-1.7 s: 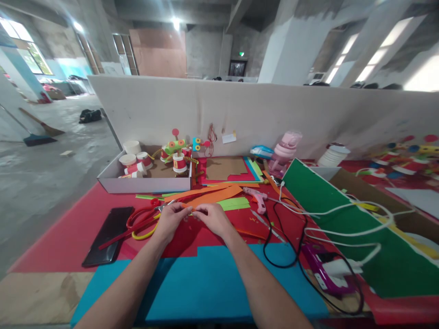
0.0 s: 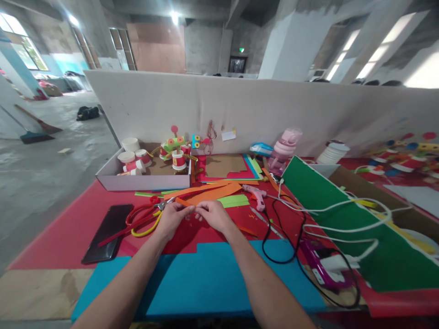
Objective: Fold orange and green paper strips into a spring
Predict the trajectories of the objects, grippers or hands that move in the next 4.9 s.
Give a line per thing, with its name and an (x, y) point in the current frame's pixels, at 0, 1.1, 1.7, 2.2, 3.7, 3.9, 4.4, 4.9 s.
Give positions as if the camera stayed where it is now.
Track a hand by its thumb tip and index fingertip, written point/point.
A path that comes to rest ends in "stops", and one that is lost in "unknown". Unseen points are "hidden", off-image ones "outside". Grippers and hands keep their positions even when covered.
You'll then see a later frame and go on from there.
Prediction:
left hand: (195, 207)/(191, 213) (194, 206)/(189, 215) (196, 207)/(190, 215) (196, 208)/(191, 214) (187, 200)/(182, 207) (186, 200)/(182, 205) (184, 198)/(180, 205) (190, 206)/(186, 210)
right hand: (194, 209)/(194, 217) (195, 211)/(195, 215) (194, 210)/(194, 217) (193, 213)/(194, 217) (197, 199)/(193, 216) (190, 208)/(193, 219) stops

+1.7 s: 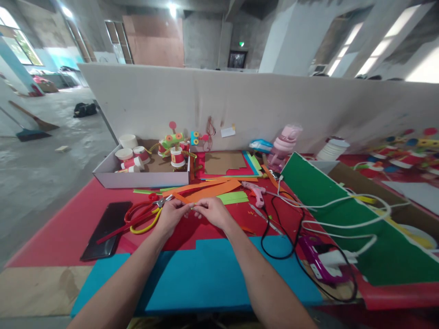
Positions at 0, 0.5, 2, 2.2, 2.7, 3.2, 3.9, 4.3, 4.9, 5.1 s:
narrow folded orange paper strip: (202, 210) (202, 210) (204, 215) (203, 213) (201, 211) (195, 207) (190, 207) (191, 162) (227, 165) (233, 171)
left hand: (195, 204)/(189, 212) (195, 205)/(189, 211) (185, 197)/(181, 204) (185, 197)/(181, 202) (182, 195)/(179, 202) (189, 203)/(185, 207) (174, 194)/(172, 199) (171, 190)/(165, 193) (206, 197)/(202, 202) (206, 200)/(201, 206)
right hand: (193, 207)/(193, 214) (192, 210)/(193, 214) (195, 196)/(192, 212) (189, 205)/(191, 216) (187, 209)/(192, 215) (189, 207)/(190, 215) (193, 212)/(195, 220) (217, 184)/(214, 183) (206, 188)/(205, 195) (217, 183)/(217, 191)

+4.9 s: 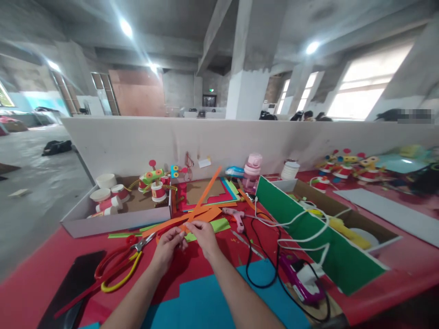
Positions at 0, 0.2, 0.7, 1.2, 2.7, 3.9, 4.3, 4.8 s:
narrow folded orange paper strip: (204, 196) (210, 202) (218, 219) (221, 221) (207, 239) (199, 223) (186, 249) (189, 251)
left hand: (187, 233)/(184, 238) (187, 236)/(183, 242) (192, 248)/(187, 254) (192, 248)/(187, 253) (193, 272)/(191, 284) (198, 256)/(195, 268) (183, 235)/(179, 243) (185, 236)/(182, 247)
right hand: (186, 223)/(186, 230) (196, 216)/(198, 224) (231, 203)/(231, 210) (260, 188)/(256, 190) (218, 215)/(219, 224) (198, 228)/(194, 233) (184, 252)/(185, 255) (185, 242)/(182, 251)

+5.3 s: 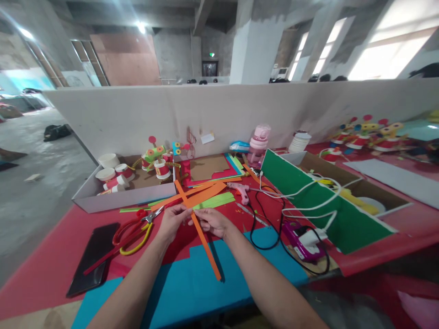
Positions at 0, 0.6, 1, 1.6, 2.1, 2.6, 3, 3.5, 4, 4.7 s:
narrow folded orange paper strip: (197, 225) (197, 223) (198, 223) (198, 223) (199, 225) (201, 229) (202, 230) (204, 238) (206, 240) (209, 242)
left hand: (193, 211)/(189, 215) (193, 210)/(190, 215) (194, 209)/(191, 215) (192, 209)/(188, 214) (190, 209)/(187, 213) (192, 209)/(190, 215) (192, 208)/(189, 213) (192, 210)/(187, 216) (187, 203)/(185, 212) (193, 208)/(187, 218)

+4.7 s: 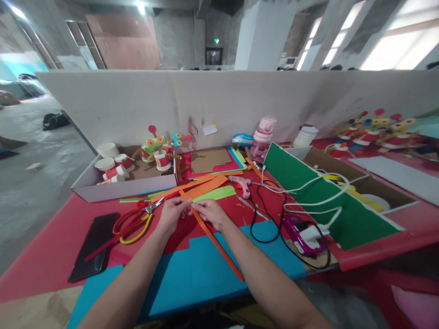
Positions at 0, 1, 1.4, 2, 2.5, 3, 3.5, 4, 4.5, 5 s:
narrow folded orange paper strip: (209, 234) (211, 235) (211, 236) (178, 215) (160, 201) (188, 190) (197, 208) (182, 215) stops
wide orange paper strip: (204, 187) (204, 187) (204, 187) (204, 187) (204, 187) (204, 187) (204, 187) (204, 187) (204, 187) (218, 201)
left hand: (193, 200)/(187, 209) (188, 196)/(186, 201) (186, 195)/(184, 202) (164, 187)/(162, 194) (139, 184)/(137, 188) (158, 191)/(156, 195) (170, 196)/(172, 198) (170, 197)/(171, 192) (170, 194)/(171, 194) (204, 213)/(206, 214)
right hand: (190, 204)/(189, 210) (191, 206)/(190, 211) (191, 204)/(190, 209) (183, 215)/(187, 219) (197, 209)/(200, 215) (228, 184)/(230, 189) (229, 190)/(229, 193) (199, 199)/(198, 202) (195, 203)/(195, 206) (220, 180)/(215, 179)

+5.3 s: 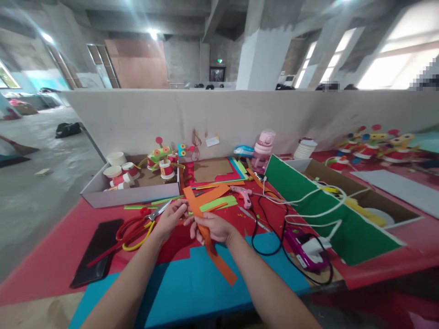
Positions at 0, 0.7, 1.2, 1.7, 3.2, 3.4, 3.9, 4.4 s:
wide orange paper strip: (207, 238) (214, 254) (220, 257) (225, 258) (208, 230) (205, 216) (208, 214) (209, 214)
left hand: (189, 204)/(192, 206) (193, 210)/(187, 214) (188, 208)/(189, 205) (186, 217)/(189, 214) (179, 207)/(176, 210) (172, 201)/(169, 203) (179, 204)/(176, 206) (182, 205)/(181, 207)
right hand: (195, 217)/(187, 223) (193, 214)/(193, 216) (193, 212)/(193, 218) (191, 218)/(191, 225) (190, 225)/(190, 217) (211, 219)/(207, 219) (184, 208)/(188, 205) (186, 209)/(189, 210)

